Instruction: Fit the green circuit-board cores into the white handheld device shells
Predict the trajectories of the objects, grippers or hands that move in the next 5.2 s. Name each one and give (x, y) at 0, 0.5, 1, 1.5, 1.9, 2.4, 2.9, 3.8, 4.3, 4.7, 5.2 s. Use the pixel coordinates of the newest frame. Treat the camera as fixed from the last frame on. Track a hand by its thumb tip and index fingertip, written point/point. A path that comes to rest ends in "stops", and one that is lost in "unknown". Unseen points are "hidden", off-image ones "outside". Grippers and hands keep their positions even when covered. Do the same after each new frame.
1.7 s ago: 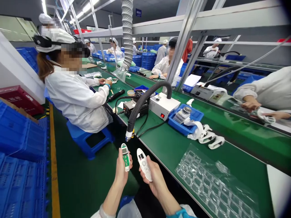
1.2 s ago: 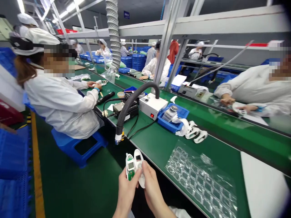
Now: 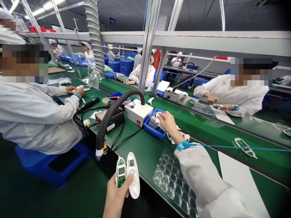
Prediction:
white device body with green circuit board: (121, 173) (117, 188) (119, 197) (121, 198) (122, 193) (127, 186) (161, 179) (174, 185) (175, 189) (199, 204) (165, 163)
white front shell with buttons: (133, 175) (130, 195) (134, 207) (136, 209) (136, 203) (142, 195) (181, 196) (180, 191) (180, 196) (203, 206) (167, 163)
white wiping cloth: (159, 119) (137, 182) (153, 188) (156, 202) (160, 207) (170, 130) stops
white frame with green circuit board: (246, 148) (246, 148) (246, 148) (246, 148) (246, 148) (246, 148) (246, 148) (246, 148) (246, 148) (246, 148) (179, 113)
left hand: (135, 172)/(130, 180) (132, 189)/(126, 199) (135, 201)/(127, 210) (137, 203)/(131, 212) (136, 197)/(131, 205) (143, 189)/(137, 194) (182, 192)/(170, 178) (182, 184)/(179, 177) (182, 188)/(181, 184) unknown
right hand: (158, 115)/(156, 115) (136, 180)/(127, 182) (147, 177)/(143, 180) (146, 188)/(143, 189) (156, 200)/(151, 192) (177, 129)/(175, 127) (191, 199)/(171, 189) (174, 200)/(172, 190) (181, 196)/(181, 198) (204, 196)/(190, 191) (176, 114)/(177, 113)

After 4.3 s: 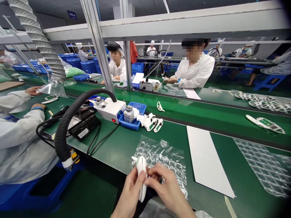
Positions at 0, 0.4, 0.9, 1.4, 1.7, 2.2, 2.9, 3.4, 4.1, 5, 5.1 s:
white device body with green circuit board: (140, 173) (150, 168) (132, 141) (131, 144) (149, 159) (224, 207) (219, 171) (236, 185) (231, 192) (226, 180) (212, 159)
white front shell with buttons: (144, 177) (153, 170) (134, 143) (132, 146) (149, 160) (218, 208) (218, 172) (230, 185) (226, 191) (223, 181) (210, 161)
white frame with green circuit board: (160, 107) (160, 107) (150, 102) (166, 123) (162, 128) stops
right hand: (145, 177)/(146, 178) (154, 171)/(146, 170) (148, 104)/(149, 102) (167, 121)/(164, 120) (164, 143)/(160, 134) (202, 205)/(188, 178) (209, 170)/(209, 172) (217, 177)/(221, 185) (210, 173)/(211, 179) (203, 162)/(199, 169) (206, 145)/(202, 149)

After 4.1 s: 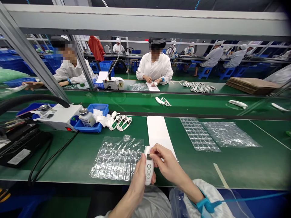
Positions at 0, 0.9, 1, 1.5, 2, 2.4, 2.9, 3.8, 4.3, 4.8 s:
white device body with green circuit board: (148, 165) (143, 157) (143, 143) (151, 95) stops
white front shell with buttons: (149, 166) (144, 159) (144, 144) (156, 94) stops
white device body with green circuit board: (166, 102) (166, 102) (166, 102) (166, 102) (139, 98) (118, 149) (103, 165) (92, 168) (48, 176) (41, 178)
white front shell with buttons: (160, 101) (160, 101) (160, 101) (160, 101) (134, 98) (110, 164) (103, 185) (91, 190) (57, 183) (46, 185)
left hand: (143, 153)/(156, 166) (144, 154)/(148, 158) (136, 148)/(136, 143) unknown
right hand: (152, 153)/(152, 159) (145, 147)/(144, 153) (150, 131)/(150, 135) (155, 101)/(157, 100) (142, 103)/(143, 102) (130, 155)/(123, 149) (120, 153)/(118, 152) (121, 145)/(121, 149) (113, 143)/(113, 146) (108, 144)/(108, 147)

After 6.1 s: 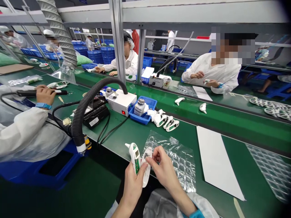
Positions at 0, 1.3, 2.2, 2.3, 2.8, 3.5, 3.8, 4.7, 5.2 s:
white wiping cloth: (153, 115) (153, 115) (153, 115) (153, 115) (153, 115) (153, 115) (153, 115) (127, 169) (146, 174)
white device body with green circuit board: (135, 157) (78, 173) (85, 173) (89, 176) (97, 184) (113, 178) (116, 170) (110, 179) (112, 184)
white front shell with buttons: (146, 167) (88, 165) (106, 180) (110, 184) (120, 185) (126, 182) (128, 173) (122, 187) (123, 191)
left hand: (146, 162)/(145, 158) (71, 168)/(84, 168) (80, 164)/(94, 162) (85, 166)/(97, 164) (95, 173)/(103, 168) (127, 177)/(123, 174) (129, 170)/(126, 166) (122, 179)/(122, 174) (123, 184)/(122, 179)
right hand: (148, 157)/(154, 158) (86, 156)/(86, 168) (111, 169)/(102, 177) (116, 174)/(105, 180) (125, 179)/(115, 180) (130, 178)/(120, 178) (145, 142)/(142, 139) (132, 174)/(121, 178) (142, 168)/(140, 175)

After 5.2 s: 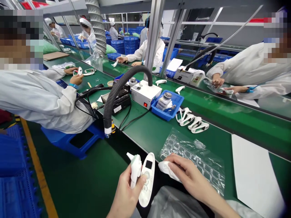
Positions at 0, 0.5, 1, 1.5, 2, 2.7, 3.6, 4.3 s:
white wiping cloth: (168, 170) (167, 186) (176, 191) (163, 187) (168, 177) (167, 176) (169, 175) (154, 169)
white device body with green circuit board: (135, 170) (138, 171) (139, 169) (144, 170) (145, 172) (144, 173) (139, 171) (143, 173)
white front shell with buttons: (147, 179) (150, 184) (152, 180) (155, 181) (156, 182) (155, 183) (150, 181) (154, 182)
left hand: (147, 172)/(144, 168) (150, 177)/(148, 174) (152, 173)/(150, 171) (156, 175)/(154, 172) (155, 176)/(154, 170) (154, 179)/(153, 172) (151, 174)/(148, 169) (152, 176)/(151, 168)
right hand: (168, 163)/(164, 169) (158, 174)/(155, 177) (176, 173)/(177, 183) (162, 180)/(153, 177) (162, 165)/(161, 172) (159, 163)/(160, 173) (172, 166)/(167, 161) (158, 167)/(151, 170)

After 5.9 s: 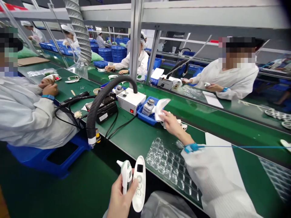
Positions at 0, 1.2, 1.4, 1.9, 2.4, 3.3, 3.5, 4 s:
white wiping cloth: (161, 110) (158, 116) stops
white device body with green circuit board: (126, 175) (178, 176) (179, 176) (190, 189) (237, 217) (238, 184) (243, 194) (232, 195)
white front shell with buttons: (139, 183) (184, 182) (184, 182) (194, 194) outside (242, 187) (245, 195) (234, 197)
left hand: (139, 178)/(136, 172) (185, 173)/(181, 165) (184, 174)/(182, 166) (199, 187)/(195, 184) unknown
right hand: (168, 119)/(162, 114) (180, 184)/(175, 173) (182, 186)/(176, 172) (202, 190)/(197, 180) (249, 215)/(230, 198) (273, 201)/(273, 209) (264, 194)/(266, 203) (247, 188)/(247, 194)

